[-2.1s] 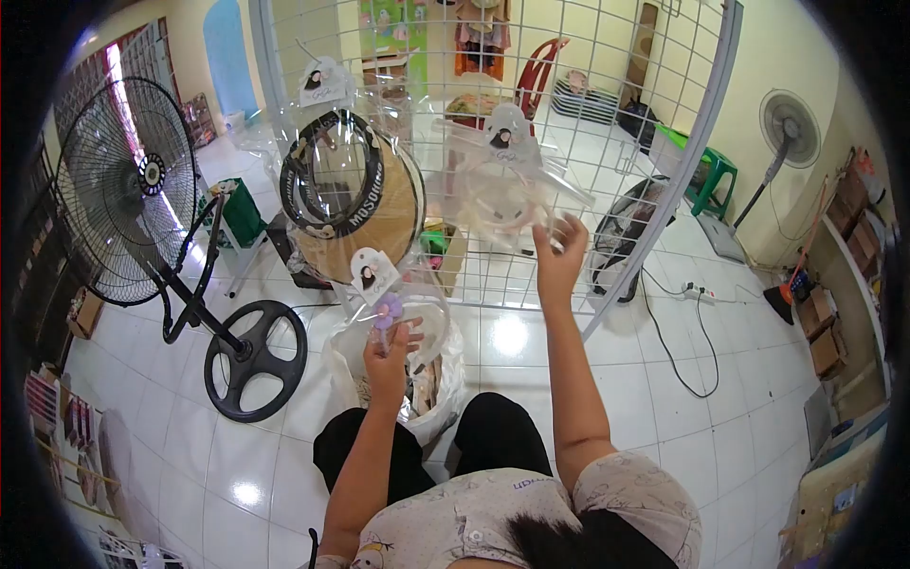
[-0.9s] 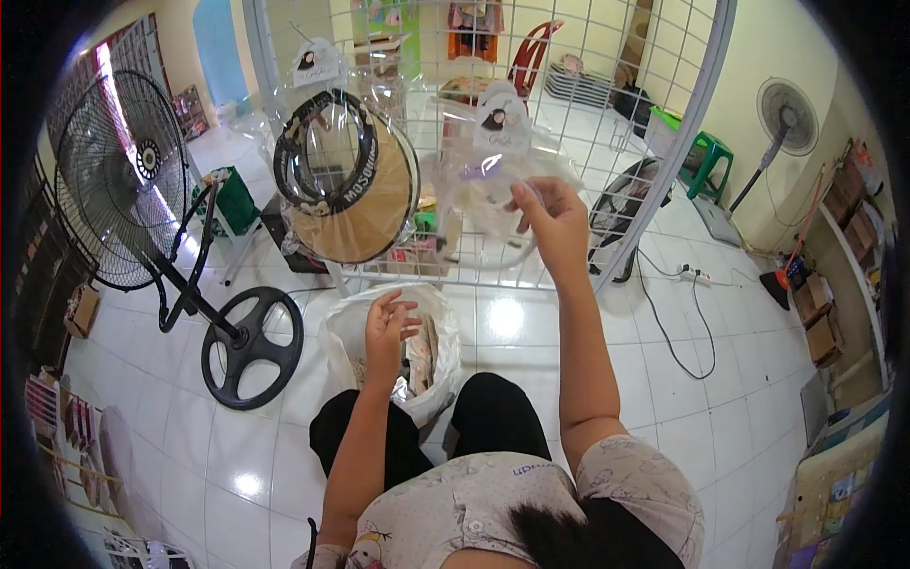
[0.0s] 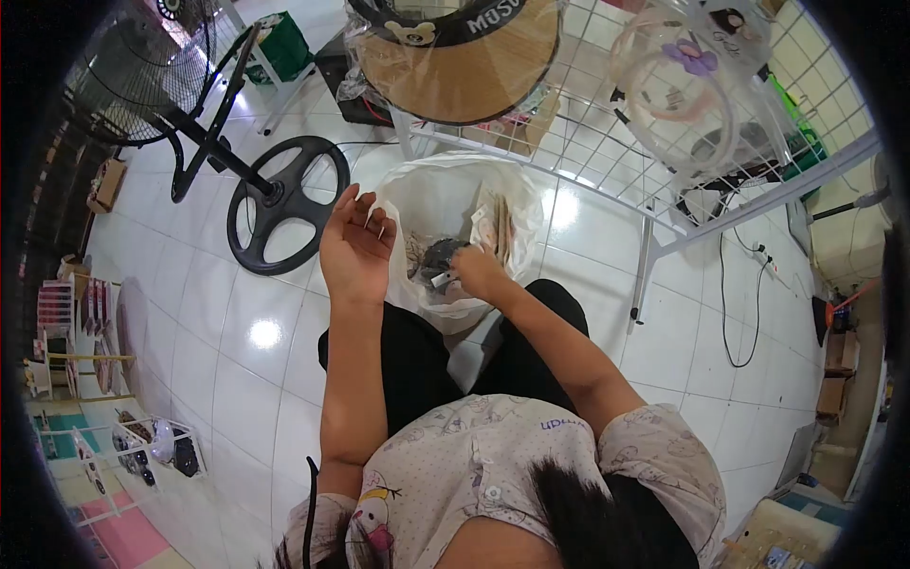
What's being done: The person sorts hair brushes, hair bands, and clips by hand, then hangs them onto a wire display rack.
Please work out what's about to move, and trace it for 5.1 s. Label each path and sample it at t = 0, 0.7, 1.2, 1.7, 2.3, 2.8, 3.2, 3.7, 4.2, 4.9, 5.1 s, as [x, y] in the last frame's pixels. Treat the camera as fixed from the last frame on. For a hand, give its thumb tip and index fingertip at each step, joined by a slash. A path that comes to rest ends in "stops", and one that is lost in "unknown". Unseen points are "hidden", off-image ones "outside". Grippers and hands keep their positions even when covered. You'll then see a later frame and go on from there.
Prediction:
black hair accessory packet: [442, 262] [456, 289] [457, 270] [485, 205] [619, 276] [830, 306] [855, 335] [868, 334] [874, 320] [846, 237] [833, 199]
black hair accessory packet: hidden hidden [438, 263] [444, 195] [448, 225] [506, 252] [497, 244] [499, 236] [498, 234] [499, 240] [519, 247]
left hand: [347, 204]/[355, 188] [345, 202]/[351, 188] [334, 202]/[341, 189] [399, 215]/[379, 181] [438, 242]/[428, 214] [498, 257]/[483, 234] [490, 251]/[476, 228] [491, 243]/[477, 218] [490, 244]/[474, 217] [492, 244]/[479, 218] [508, 254]/[499, 224]
right hand: [462, 273]/[458, 268] [456, 292]/[449, 260] [451, 259]/[449, 235] [510, 188]/[499, 187] [645, 280]/[630, 279] [807, 324]/[810, 298] [801, 318]/[837, 337] [811, 315]/[842, 336] [811, 299]/[841, 307] [780, 238]/[808, 216] [724, 229]/[763, 214]

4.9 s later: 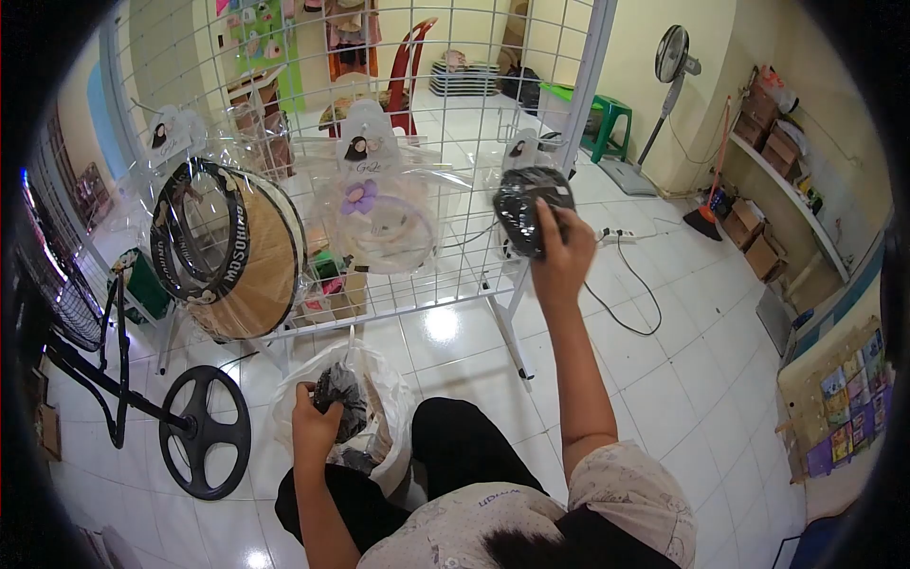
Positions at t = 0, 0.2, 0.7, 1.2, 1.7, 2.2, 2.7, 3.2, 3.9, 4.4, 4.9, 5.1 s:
black hair accessory packet: [533, 208] [483, 203] stops
black hair accessory packet: [340, 398] [354, 397] [482, 313] [629, 213] [627, 208] [623, 205] [620, 195] [597, 196] [581, 182] [561, 182] [509, 218] [509, 218]
left hand: [336, 404]/[319, 390] [347, 406]/[332, 387] [352, 392]/[352, 368] [335, 385]/[334, 367] [332, 385]/[330, 366] [331, 386]/[329, 368] [330, 386]/[328, 367] [326, 388]/[326, 368] [330, 386]/[329, 368] [330, 384]/[331, 366] [269, 390]/[267, 377] [247, 400]/[246, 391]
right hand: [542, 240]/[543, 205] [494, 276]/[513, 239] [502, 325]/[505, 280] [613, 245]/[634, 203] [618, 242]/[612, 200] [616, 236]/[602, 196] [618, 228]/[601, 187] [590, 219]/[566, 182] [574, 205]/[547, 173] [553, 201]/[532, 169] [378, 392]/[378, 384] [322, 423]/[323, 417]

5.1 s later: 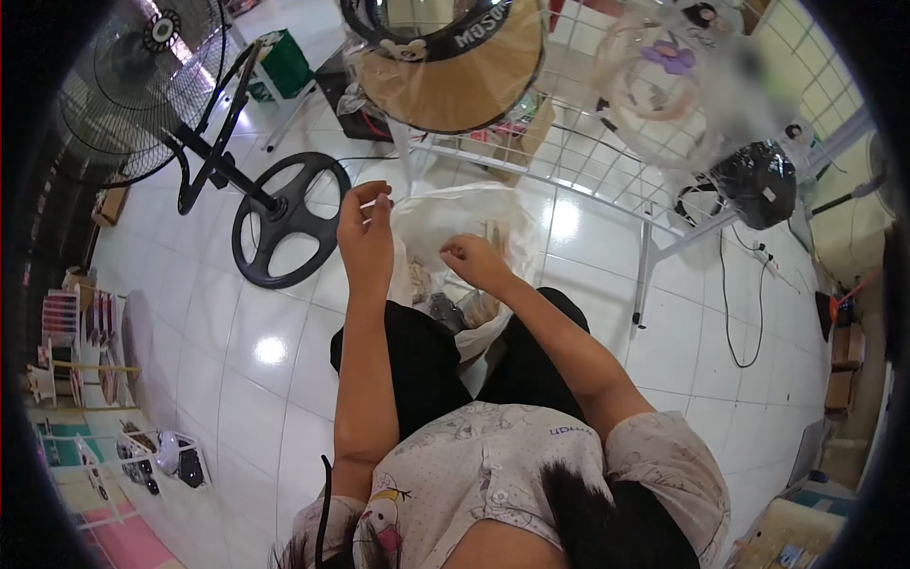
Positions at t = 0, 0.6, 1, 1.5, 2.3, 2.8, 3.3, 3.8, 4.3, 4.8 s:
dark brown-black hair accessory packet: [446, 312] [446, 312] [439, 302] [468, 272] [366, 204] [360, 212] [394, 237] [475, 264] [491, 269] [493, 265]
brown knitted hair accessory packet: hidden hidden hidden hidden hidden [475, 264] [515, 255] [784, 278] [812, 251] [781, 214]
left hand: [384, 199]/[386, 188] [371, 214]/[374, 207] [383, 212]/[390, 208] [404, 226]/[405, 214] [354, 214]/[331, 193] [311, 210]/[325, 196] [352, 205]/[353, 213] [459, 215]/[452, 239] [485, 221]/[472, 242] [487, 223]/[472, 242]
right hand: [444, 260]/[446, 253] [411, 288]/[429, 246] [442, 333]/[430, 302] [480, 266]/[479, 245] [437, 332]/[423, 311] [467, 296]/[459, 284] [544, 257]/[537, 252] [803, 311]/[785, 269] [827, 299]/[816, 275] [806, 264]/[790, 245]

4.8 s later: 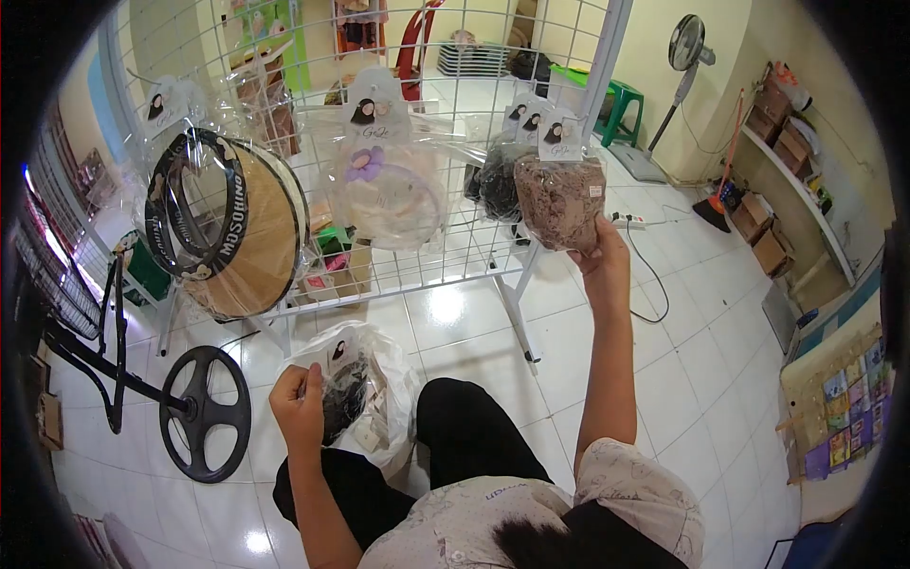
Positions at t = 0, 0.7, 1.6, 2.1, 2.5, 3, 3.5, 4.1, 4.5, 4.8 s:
dark brown-black hair accessory packet: [343, 395] [412, 393] [583, 226] [592, 222] [594, 226] [565, 232] stops
brown knitted hair accessory packet: [560, 199] [528, 188] stops
beige knitted hair accessory packet: hidden hidden hidden hidden hidden hidden [320, 419] [324, 416] [331, 387] [349, 455]
left hand: [316, 369]/[314, 387] [345, 375]/[354, 379] [339, 370]/[346, 366] [339, 367]/[347, 364] unknown
right hand: [609, 219]/[587, 215] [435, 354]/[440, 344] [624, 164]/[628, 174] [625, 157]/[627, 164] [617, 161]/[619, 166] [541, 286]/[529, 288] [331, 425]/[330, 410] [325, 424]/[317, 402] [343, 399]/[341, 391] [381, 452]/[364, 430]

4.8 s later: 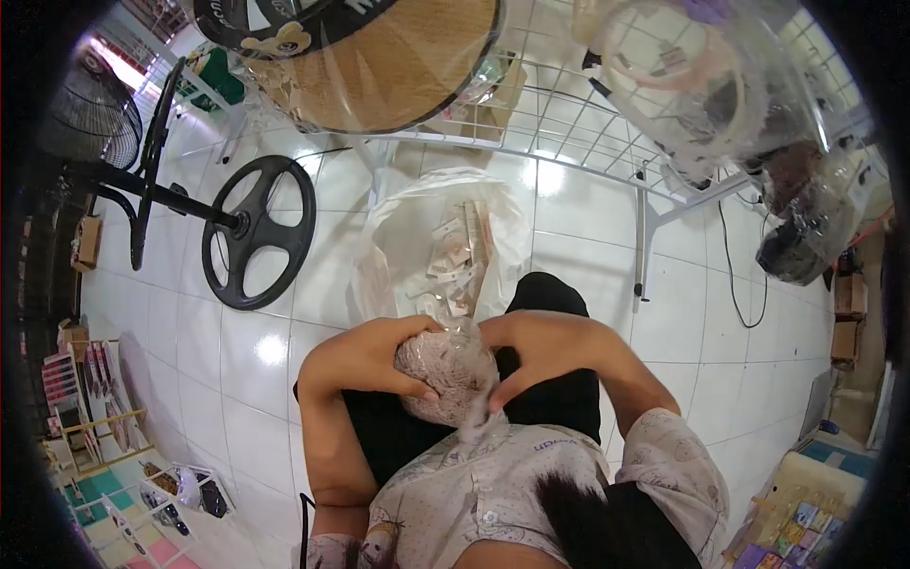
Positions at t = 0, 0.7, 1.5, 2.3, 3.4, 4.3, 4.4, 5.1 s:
dark brown-black hair accessory packet: [803, 239] [789, 205] [781, 221] stops
beige knitted hair accessory packet: [446, 374] [488, 374] [545, 327] [834, 268] [868, 306] [821, 241] [822, 256] [821, 262]
left hand: [432, 397]/[442, 337] [472, 398]/[463, 340] [547, 361]/[530, 286] [548, 300]/[555, 253] [552, 311]/[555, 282] [513, 294]/[519, 265] [470, 285]/[472, 253] [399, 318]/[353, 263]
right hand: [495, 388]/[478, 343] [807, 179]/[847, 171] [663, 348]/[728, 286] unknown

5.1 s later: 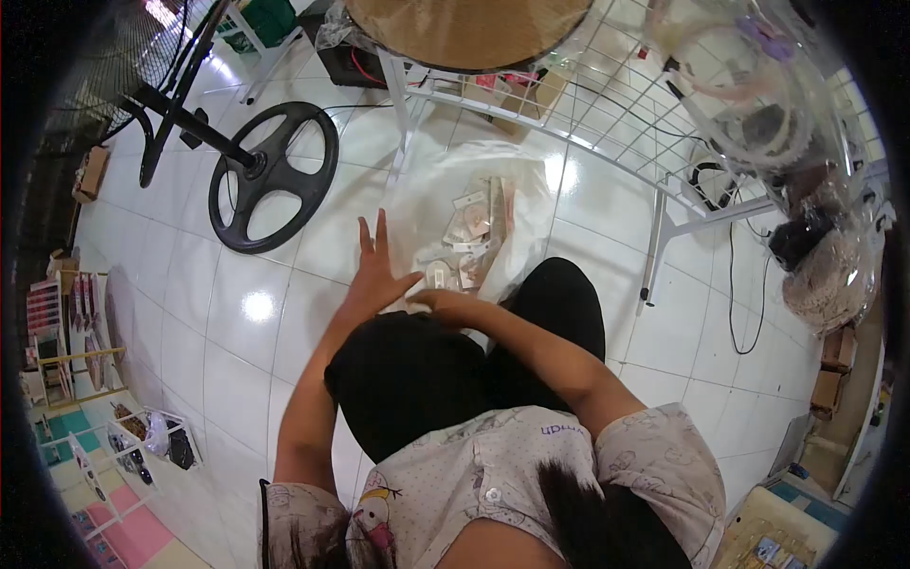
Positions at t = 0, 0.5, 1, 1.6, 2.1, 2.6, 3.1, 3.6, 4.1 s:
stack of carded packs with yellow scissors pack: [496, 216] [488, 196] [483, 199] [501, 202] [502, 213] [512, 208] [498, 222] [507, 259] [723, 467]
left hand: [417, 275]/[380, 210] [380, 269]/[352, 218] [384, 267]/[360, 219] [379, 266]/[361, 215] [381, 268]/[366, 215] [381, 271]/[367, 229] [378, 260]/[371, 220] [363, 228]/[343, 169] [588, 288]/[509, 106]
right hand: [422, 311]/[415, 300] [470, 219]/[484, 211] [444, 212]/[472, 190] [478, 205]/[523, 194] [480, 205]/[503, 196] [483, 202]/[501, 194] [493, 211]/[505, 196] [503, 227]/[501, 188] [582, 246]/[603, 147]

